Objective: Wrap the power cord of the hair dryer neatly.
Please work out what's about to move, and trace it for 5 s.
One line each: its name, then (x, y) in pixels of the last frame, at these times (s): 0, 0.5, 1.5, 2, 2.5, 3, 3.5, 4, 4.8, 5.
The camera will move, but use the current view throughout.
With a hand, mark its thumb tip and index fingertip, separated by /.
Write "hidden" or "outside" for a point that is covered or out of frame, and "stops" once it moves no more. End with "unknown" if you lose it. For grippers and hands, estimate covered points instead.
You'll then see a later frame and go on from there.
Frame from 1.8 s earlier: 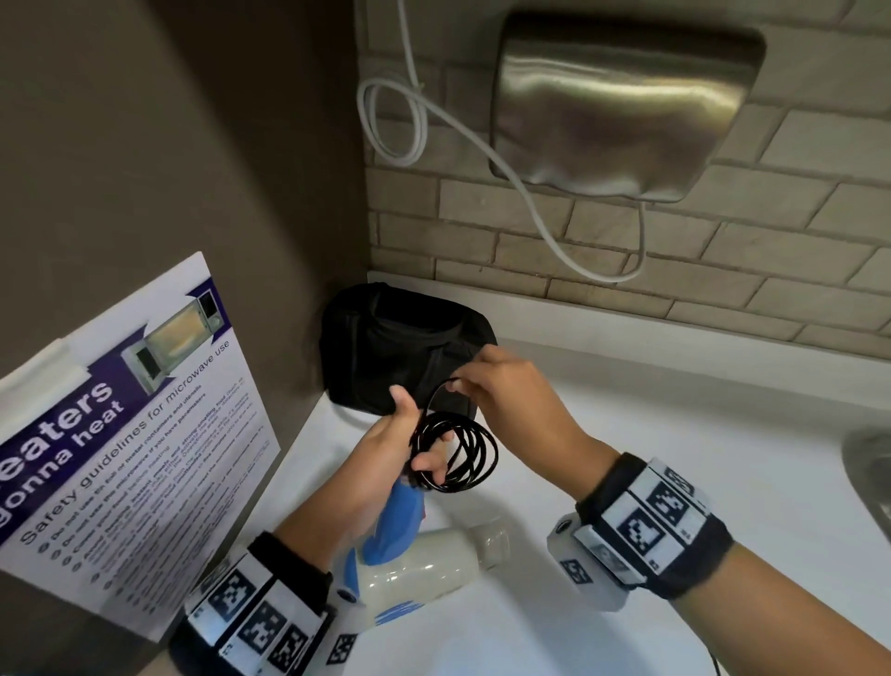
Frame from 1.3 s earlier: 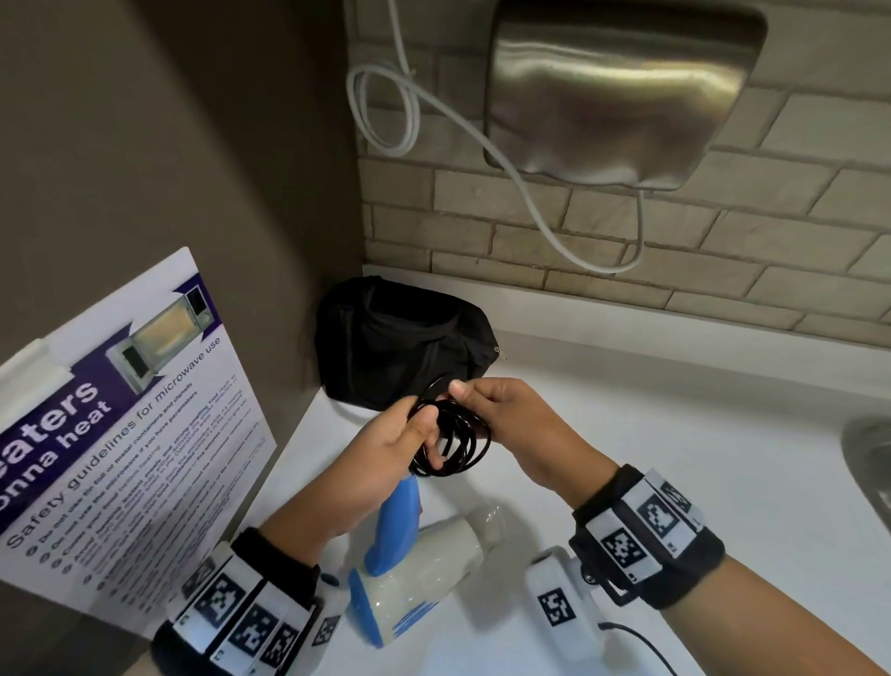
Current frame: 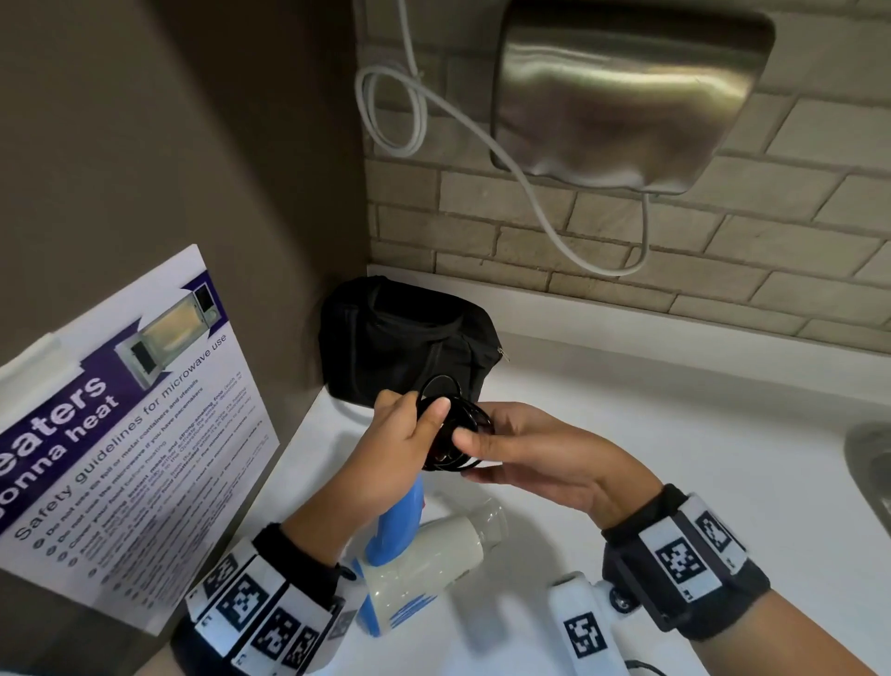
coiled black power cord: (452, 429) (454, 428) (455, 424) (468, 434) (462, 429) (456, 445) (463, 443) (470, 443) (469, 436) (464, 434)
left hand: (438, 391)/(435, 412) (452, 399)/(465, 404) (440, 406)/(452, 398) (461, 414)/(466, 427) (449, 411)/(462, 429) (461, 419)/(445, 449) (454, 422)/(461, 414) (455, 417)/(457, 446) (448, 409)/(457, 428) (442, 409)/(448, 417)
right hand: (456, 423)/(435, 426) (469, 437)/(463, 391) (456, 444)/(464, 383) (518, 380)/(514, 381) (522, 399)/(516, 389) (460, 463)/(458, 476) (478, 440)/(494, 473) (518, 406)/(518, 420) (485, 417)/(464, 402) (502, 404)/(461, 406)

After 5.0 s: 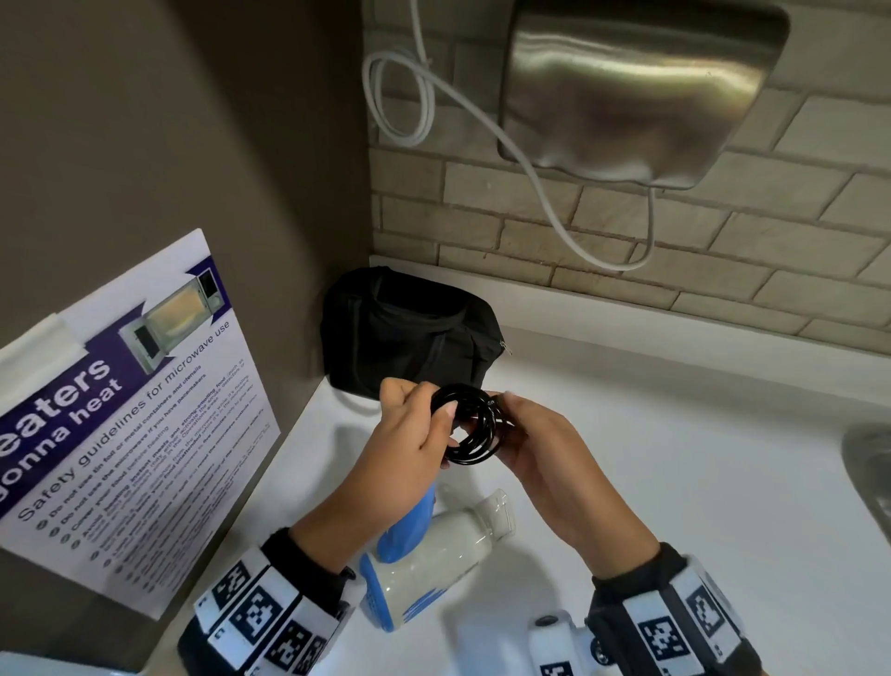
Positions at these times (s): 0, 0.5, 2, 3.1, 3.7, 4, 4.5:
coiled black power cord: (466, 425) (472, 421) (477, 415) (473, 409) (473, 409) (477, 407) (466, 395)
left hand: (445, 399)/(451, 408) (459, 405)/(458, 404) (461, 415)/(460, 400) (460, 400)/(471, 397) (463, 397)/(471, 402) (463, 397)/(475, 396) (453, 390)/(462, 392)
right hand: (505, 395)/(464, 397) (481, 416)/(479, 403) (486, 418)/(466, 397) (493, 396)/(483, 368) (495, 391)/(483, 374) (501, 377)/(476, 366) (451, 420)/(485, 350)

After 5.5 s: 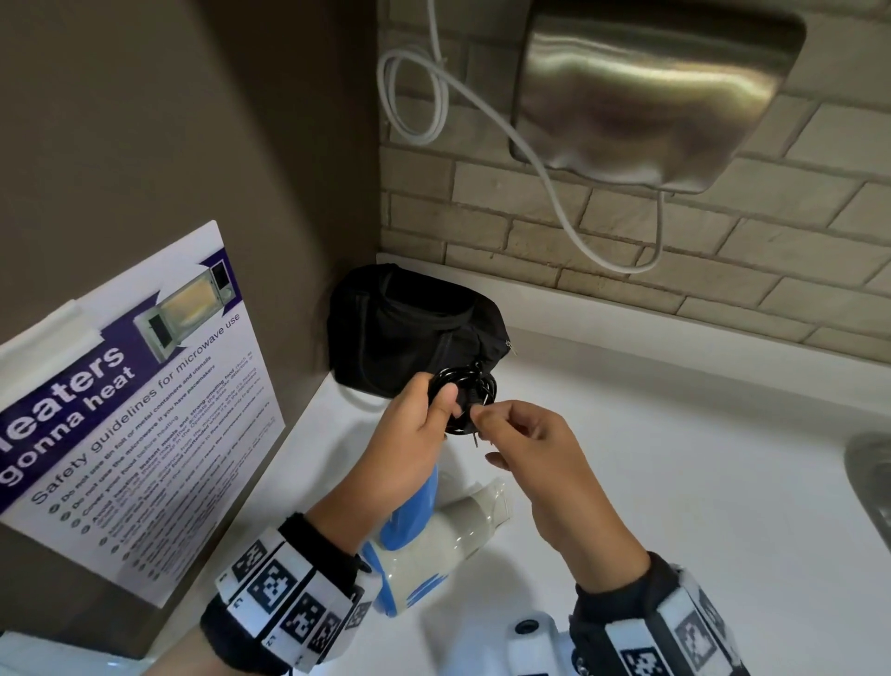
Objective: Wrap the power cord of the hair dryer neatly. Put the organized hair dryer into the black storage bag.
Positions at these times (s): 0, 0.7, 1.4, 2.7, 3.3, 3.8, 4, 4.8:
white and blue hair dryer: (427, 542) (438, 547) (444, 535) (504, 586) (474, 554) stops
coiled black power cord: (464, 399) (479, 420) (510, 407) (584, 519) (598, 525) (592, 530) stops
black zippered storage bag: (415, 332) (415, 332) (415, 332) (415, 332) (415, 332) (415, 332) (416, 334) (387, 429)
left hand: (447, 379)/(453, 395) (474, 387)/(478, 417) (467, 429)/(478, 403) (526, 503)/(527, 460) (505, 484)/(517, 465) (426, 403)/(448, 391) (416, 375)/(434, 375) (401, 355)/(395, 308)
right hand: (476, 407)/(466, 424) (468, 475)/(488, 493) (535, 411)/(525, 423) (582, 526)/(590, 552) (619, 530)/(621, 531) (485, 411)/(490, 373) (486, 353)/(494, 325) (480, 386)/(468, 381)

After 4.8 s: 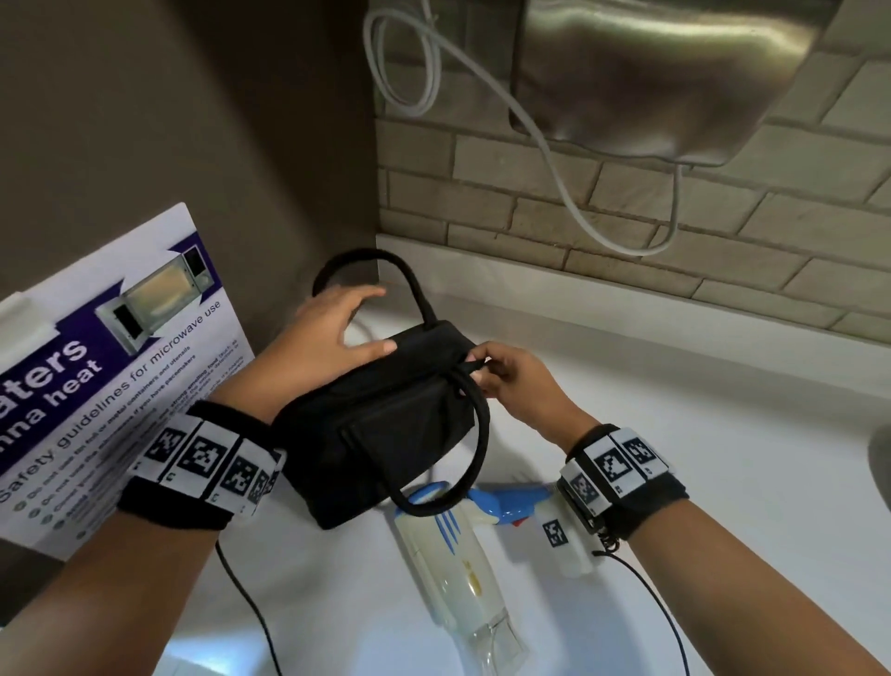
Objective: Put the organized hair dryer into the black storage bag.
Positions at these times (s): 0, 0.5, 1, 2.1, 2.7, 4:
black zippered storage bag: (381, 418) (373, 422) (358, 429) (340, 423) (348, 429) (346, 444)
left hand: (391, 344)/(386, 294) (357, 371)/(367, 369) (338, 376)/(345, 383) (310, 364)/(295, 400) (309, 377)/(317, 399) (309, 402)/(314, 395)
right hand: (477, 375)/(464, 370) (459, 329)/(447, 357) (442, 339)/(435, 344) (268, 491)/(251, 491) (276, 561)/(265, 583) (570, 505)/(553, 442)

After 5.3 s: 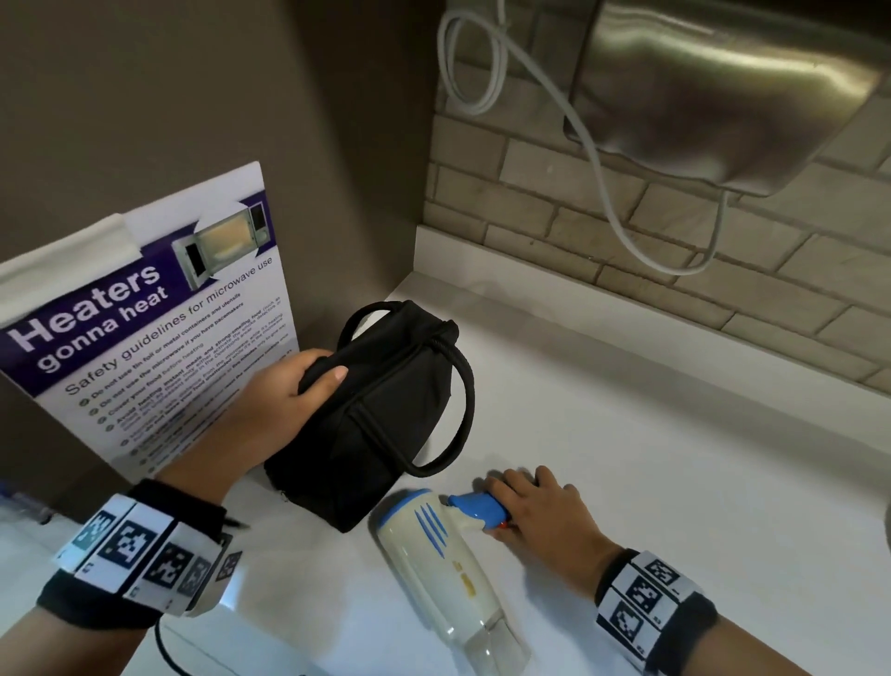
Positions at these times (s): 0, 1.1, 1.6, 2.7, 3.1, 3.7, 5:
white and blue hair dryer: (445, 560) (489, 206) (370, 245) (351, 377) (332, 373) (297, 365) (325, 397)
coiled black power cord: hidden (506, 377) (427, 360) hidden hidden hidden hidden
black zippered storage bag: (365, 414) (363, 420) (362, 423) (382, 428) (371, 415) (375, 411) (382, 396)
left hand: (340, 368)/(342, 358) (350, 369)/(357, 358) (313, 366)/(320, 369) (309, 349)/(313, 382) (296, 343)/(310, 364) (280, 345)/(289, 370) (316, 345)/(327, 353)
right hand: (482, 540)/(490, 508) (442, 345)/(435, 337) (376, 347)/(369, 332) (450, 418)/(438, 398) unknown

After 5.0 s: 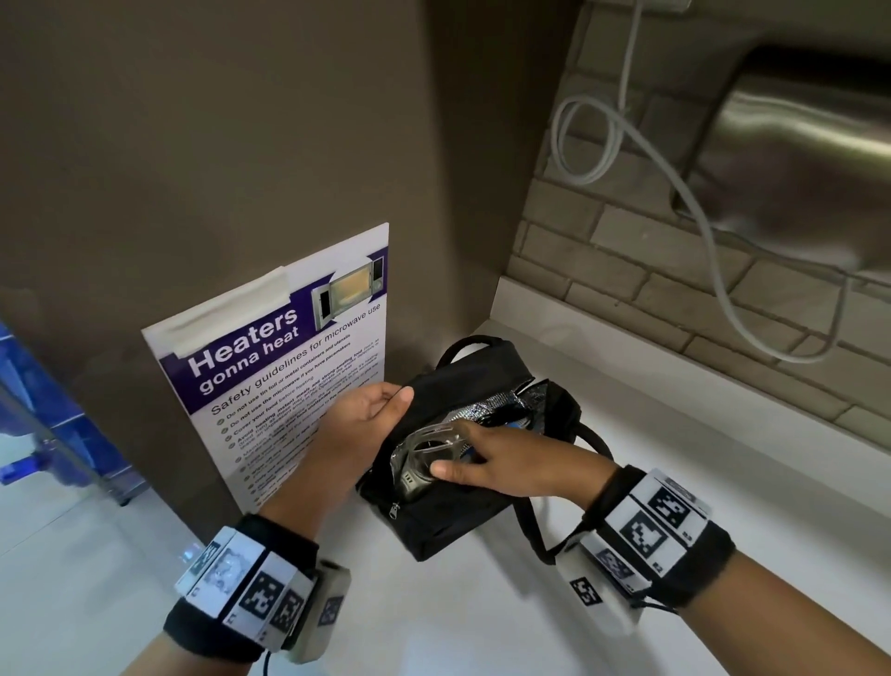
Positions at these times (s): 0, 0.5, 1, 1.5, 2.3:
left hand: (411, 391)/(418, 399) (396, 461)/(417, 411) (404, 451)/(377, 451) (382, 501)/(393, 528) (423, 500)/(420, 482)
right hand: (426, 469)/(437, 440) (424, 467)/(453, 462) (429, 464)/(448, 465) (426, 476)/(433, 478) (426, 457)/(434, 475)

